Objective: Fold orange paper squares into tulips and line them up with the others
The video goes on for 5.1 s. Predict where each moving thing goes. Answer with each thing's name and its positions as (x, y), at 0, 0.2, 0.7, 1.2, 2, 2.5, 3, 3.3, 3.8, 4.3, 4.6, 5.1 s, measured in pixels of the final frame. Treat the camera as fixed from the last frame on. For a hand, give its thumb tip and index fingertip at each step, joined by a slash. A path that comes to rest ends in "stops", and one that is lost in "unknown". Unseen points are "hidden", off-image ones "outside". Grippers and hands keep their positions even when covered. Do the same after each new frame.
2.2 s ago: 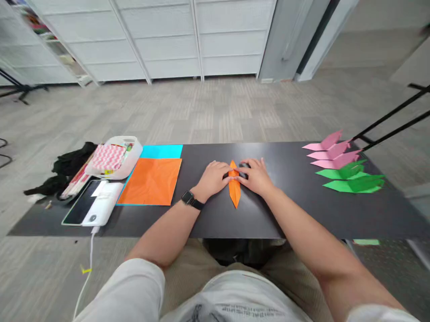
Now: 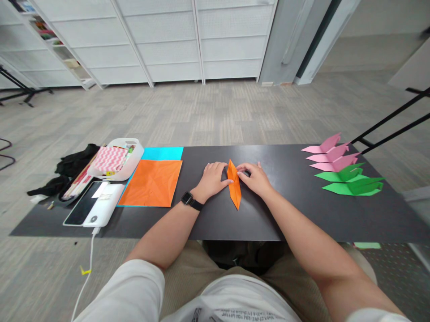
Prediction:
folded orange paper tulip: (234, 184) (234, 184) (234, 184) (235, 186) (237, 177) (241, 177) (240, 167) (238, 172) (242, 184) (239, 178) (238, 178) (239, 182)
left hand: (231, 181)/(228, 167) (231, 181)/(228, 168) (231, 181)/(229, 170) (232, 184)/(232, 180) (232, 173)/(235, 173) (233, 177)/(238, 172) (234, 175)/(233, 174) (237, 174)/(235, 170) (237, 174)/(237, 172) (235, 173)/(233, 164) (236, 174)/(235, 168) (239, 176)/(235, 178)
right hand: (238, 173)/(236, 171) (238, 171)/(236, 169) (240, 170)/(237, 166) (239, 184)/(234, 181) (241, 173)/(235, 171) (244, 175)/(237, 172) (242, 177)/(238, 171) (242, 173)/(239, 169) (245, 172)/(242, 171) (241, 172)/(239, 163) (242, 171)/(241, 172) (241, 173)/(239, 176)

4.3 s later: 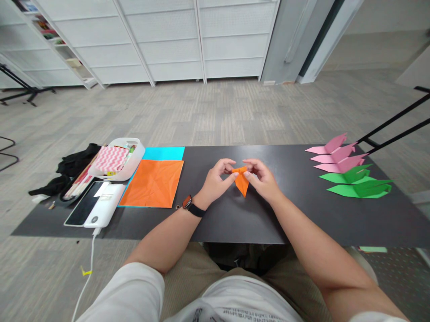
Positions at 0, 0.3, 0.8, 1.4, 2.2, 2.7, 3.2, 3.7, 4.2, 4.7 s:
folded orange paper tulip: (241, 180) (241, 180) (241, 183) (240, 175) (238, 163) (242, 167) (239, 168) (240, 166) (235, 166) (237, 181)
left hand: (237, 174)/(235, 165) (239, 176)/(238, 170) (241, 177)/(238, 179) (238, 174)/(235, 175) (235, 170)/(229, 166) (237, 173)/(236, 165) (235, 171)/(232, 174) (233, 169)/(232, 170) (230, 167)/(230, 168) (234, 174)/(234, 171)
right hand: (244, 173)/(242, 164) (245, 172)/(244, 173) (244, 174)/(242, 177) (244, 174)/(242, 169) (246, 173)/(242, 171) (245, 170)/(244, 172) (241, 174)/(242, 174) (243, 172)/(242, 172) (251, 169)/(245, 160) (242, 177)/(241, 177)

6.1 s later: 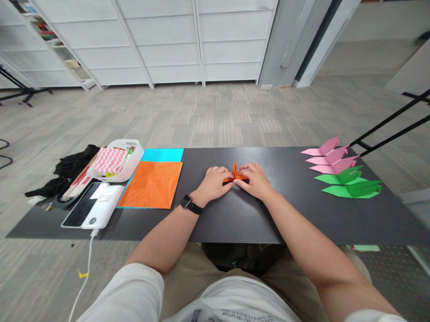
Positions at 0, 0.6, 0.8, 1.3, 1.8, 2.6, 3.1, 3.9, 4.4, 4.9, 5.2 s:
folded orange paper tulip: (234, 176) (232, 184) (233, 183) (234, 186) (234, 187) (231, 186) (231, 186) (230, 189) (232, 189) (232, 189) (235, 185)
left hand: (234, 184)/(234, 181) (231, 176)/(231, 170) (232, 177)/(230, 171) (234, 181)/(233, 173) (234, 182)/(234, 173) (237, 178)/(236, 178) (235, 176)/(235, 176) (235, 174)/(235, 176) (236, 176)/(236, 175) (237, 178)/(235, 179) (235, 182)/(237, 172)
right hand: (235, 180)/(236, 176) (239, 175)/(237, 176) (247, 169)/(244, 162) (249, 170)/(243, 166) (249, 171)/(247, 170) (242, 177)/(239, 179) (242, 177)/(239, 173) (238, 179)/(237, 175) (235, 183)/(237, 184) (235, 185)/(236, 184) (238, 182)/(239, 182)

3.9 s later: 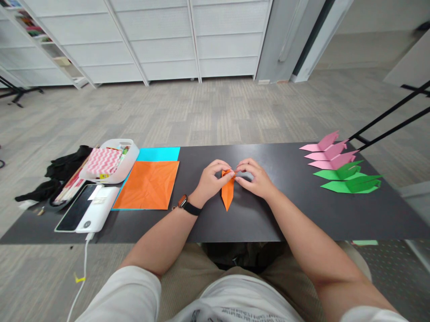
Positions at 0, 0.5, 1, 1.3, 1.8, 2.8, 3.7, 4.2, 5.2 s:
folded orange paper tulip: (228, 188) (230, 188) (231, 188) (233, 183) (234, 181) (231, 180) (299, 141) (296, 145) (296, 146)
left hand: (233, 173)/(232, 174) (234, 174)/(234, 174) (235, 176)/(233, 177) (234, 180)/(235, 170) (229, 181)/(228, 181) (226, 168)/(226, 168) (221, 163)/(222, 165) stops
right hand: (236, 178)/(235, 174) (233, 181)/(235, 182) (233, 184)/(234, 183) (236, 180)/(237, 180) (237, 181)/(238, 179) (237, 182)/(238, 180) (305, 147)/(304, 150) (302, 151)/(302, 153) (301, 152)/(301, 152)

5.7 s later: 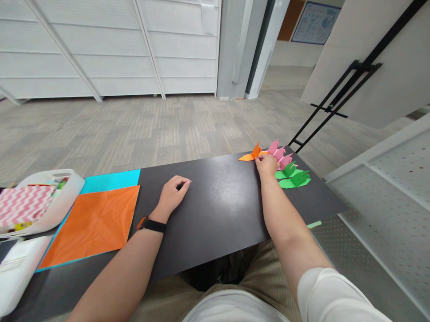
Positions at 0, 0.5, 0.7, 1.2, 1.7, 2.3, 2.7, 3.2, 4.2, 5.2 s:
orange paper square: (94, 224) (94, 224) (94, 224) (94, 224) (94, 224) (95, 222) (86, 214) (190, 183) (202, 199) (202, 199)
left hand: (189, 182)/(191, 184) (189, 182)/(191, 184) (188, 182)/(191, 184) (184, 181)/(187, 179) (155, 179)/(154, 175) (132, 209)/(124, 207) (109, 204)/(106, 207) (202, 206)/(200, 205) (184, 250)/(183, 225) (183, 250)/(185, 226)

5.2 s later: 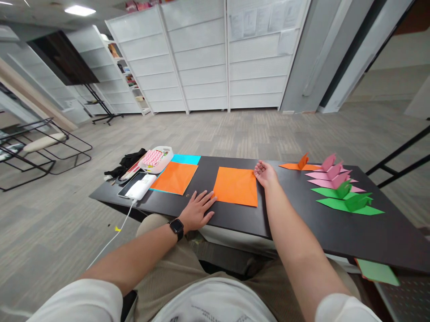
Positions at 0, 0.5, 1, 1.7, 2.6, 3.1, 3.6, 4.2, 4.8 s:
orange paper square: (236, 186) (236, 186) (236, 186) (235, 188) (236, 186) (237, 185) (232, 175) (237, 184) (236, 185)
left hand: (212, 213)/(218, 198) (212, 213)/(218, 199) (213, 204)/(217, 195) (233, 183)/(235, 173) (229, 185)/(232, 175) (229, 185)/(232, 177) (225, 176)/(228, 173) (228, 185)/(231, 178) (229, 187)/(229, 173)
right hand: (260, 162)/(262, 162) (259, 162)/(261, 162) (258, 162)/(259, 162) (246, 166)/(244, 165) (241, 180)/(240, 172) (249, 178)/(249, 174) (243, 181)/(242, 176) (246, 185)/(245, 178) (247, 184)/(247, 175)

